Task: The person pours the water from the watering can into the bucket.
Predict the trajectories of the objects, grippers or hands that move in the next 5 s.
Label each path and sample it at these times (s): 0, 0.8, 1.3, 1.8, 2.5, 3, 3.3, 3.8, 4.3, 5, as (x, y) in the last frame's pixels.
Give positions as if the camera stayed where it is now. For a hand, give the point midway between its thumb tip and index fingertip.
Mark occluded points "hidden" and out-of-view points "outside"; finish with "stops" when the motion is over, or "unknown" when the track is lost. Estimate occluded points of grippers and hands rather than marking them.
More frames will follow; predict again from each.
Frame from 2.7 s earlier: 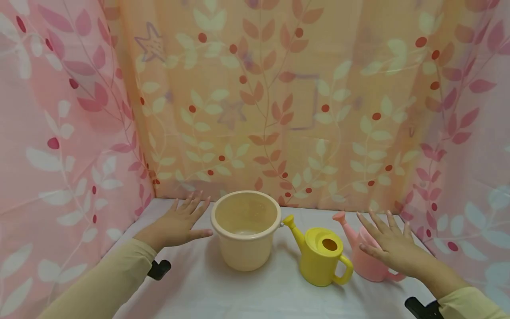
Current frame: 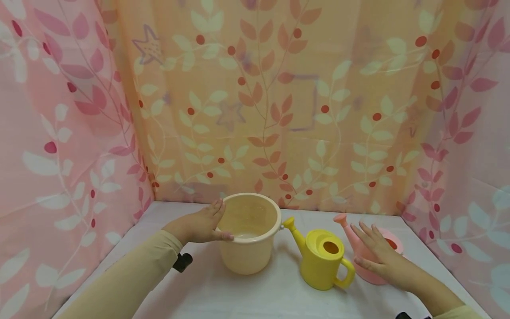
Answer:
yellow watering can: (321, 261) (321, 261) (321, 261) (321, 261) (321, 261) (324, 263) (328, 264) (336, 259) (344, 249) (344, 228)
right hand: (354, 243) (349, 260) (344, 267) (343, 275) (341, 272) (350, 272) (353, 271) (362, 266) (370, 255) (373, 235)

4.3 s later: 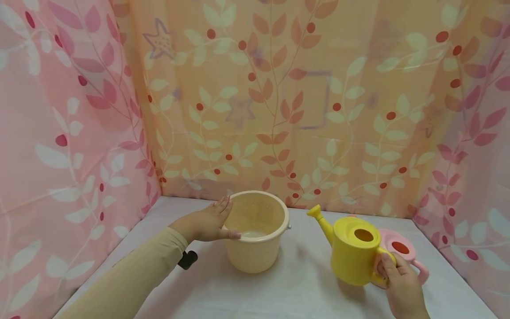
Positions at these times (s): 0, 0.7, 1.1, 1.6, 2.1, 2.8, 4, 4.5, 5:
yellow watering can: (355, 252) (356, 231) (348, 219) (336, 206) (328, 203) (324, 207) (322, 208) (319, 204) (316, 203)
right hand: (382, 259) (386, 239) (379, 224) (363, 205) (353, 198) (345, 198) (336, 195) (334, 192) (327, 187)

